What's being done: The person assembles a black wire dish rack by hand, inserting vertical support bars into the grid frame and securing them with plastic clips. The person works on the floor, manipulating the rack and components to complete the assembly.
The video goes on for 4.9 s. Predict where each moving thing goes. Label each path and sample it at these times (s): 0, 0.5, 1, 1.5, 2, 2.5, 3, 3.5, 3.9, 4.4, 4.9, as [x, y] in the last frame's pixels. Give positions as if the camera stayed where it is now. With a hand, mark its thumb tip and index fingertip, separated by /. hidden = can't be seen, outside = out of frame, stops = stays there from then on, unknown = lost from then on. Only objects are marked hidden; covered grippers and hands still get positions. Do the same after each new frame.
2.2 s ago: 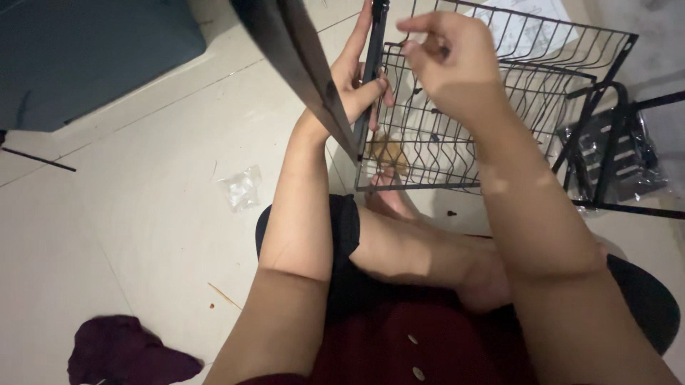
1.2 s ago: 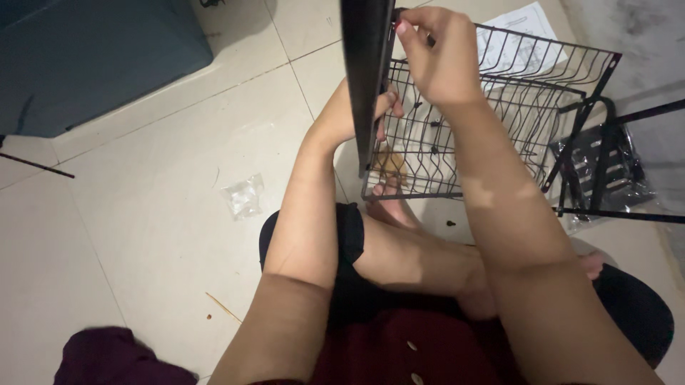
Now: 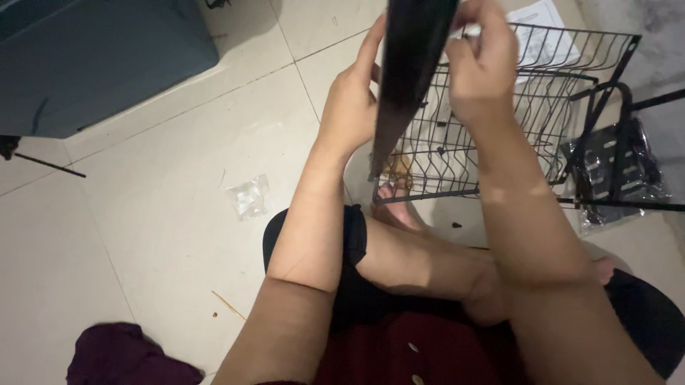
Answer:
black wire dish rack: [482, 123] [485, 139] [494, 146] [491, 151] [486, 158] [484, 148] [488, 154] [491, 163] [486, 169] stops
black metal side support frame: [396, 91] [385, 91] [383, 95] [396, 95] [373, 95] [363, 96] [379, 86] [404, 87] [398, 90] stops
left hand: [409, 91]/[381, 15] [397, 100]/[383, 21] [404, 63]/[396, 13] [413, 71]/[403, 15] [404, 87]/[422, 24] [400, 85]/[420, 18] [409, 88]/[425, 28] [422, 92]/[426, 29] [404, 102]/[424, 32] [411, 95]/[410, 25] [405, 97]/[418, 25]
right hand: [455, 36]/[450, 14] [444, 35]/[453, 41] [443, 13]/[448, 21] [438, 28]/[443, 34] [445, 37]/[463, 53] outside/[500, 1] [475, 8]/[454, 13] [460, 23]/[463, 10] [447, 41]/[447, 28] [428, 28]/[415, 25] [428, 24]/[425, 14]

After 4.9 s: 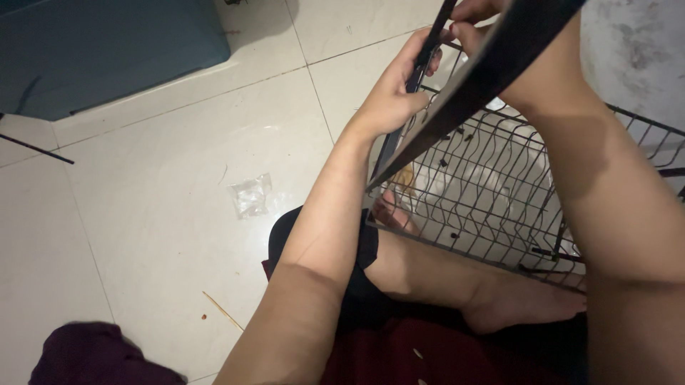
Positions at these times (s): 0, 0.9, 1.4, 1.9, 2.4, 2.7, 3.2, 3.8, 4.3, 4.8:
black wire dish rack: [498, 176] [522, 163] [530, 167] [506, 164] [506, 168] [507, 169] [503, 178] [509, 179] [509, 184] [506, 185]
black metal side support frame: [417, 91] [425, 85] [432, 84] [430, 86] [425, 88] [429, 84] [429, 83] [431, 86] [433, 89] [441, 83]
left hand: [424, 101]/[447, 30] [432, 91]/[454, 28] [435, 92]/[462, 25] [438, 92]/[468, 23] [431, 96]/[459, 26] [435, 94]/[455, 18] [430, 99]/[453, 19] [434, 100]/[461, 22] [434, 101]/[462, 16] [456, 103]/[456, 25]
right hand: [463, 29]/[462, 19] [428, 86]/[431, 79] [449, 84]/[458, 66] [506, 42]/[517, 35] [478, 49]/[487, 36] [461, 50]/[470, 44] [453, 54]/[455, 50] [454, 59]/[457, 58] [486, 38]/[471, 51] [456, 51]/[434, 54]

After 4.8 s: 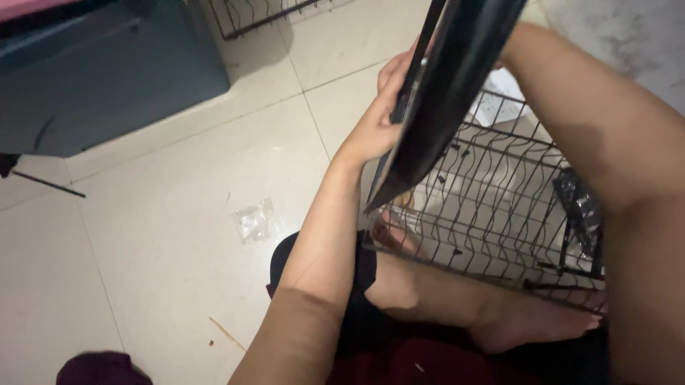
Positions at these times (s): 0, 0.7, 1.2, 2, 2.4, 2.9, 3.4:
black wire dish rack: [487, 192] [487, 193] [484, 186] [500, 172] [499, 169] [492, 171] [502, 186]
black metal side support frame: [412, 107] [381, 109] [412, 98] [395, 95] [396, 94] [388, 93] [396, 110]
left hand: [429, 123]/[417, 56] [422, 109]/[413, 51] [425, 115]/[416, 51] [389, 69]/[393, 51] [392, 64]/[397, 51] [386, 61]/[390, 54] [360, 57]/[369, 61]
right hand: [420, 79]/[401, 83] [414, 106]/[399, 92] [433, 50]/[449, 59] [406, 82]/[406, 67] [412, 70]/[418, 51] [395, 88]/[404, 60] [415, 104]/[414, 83]

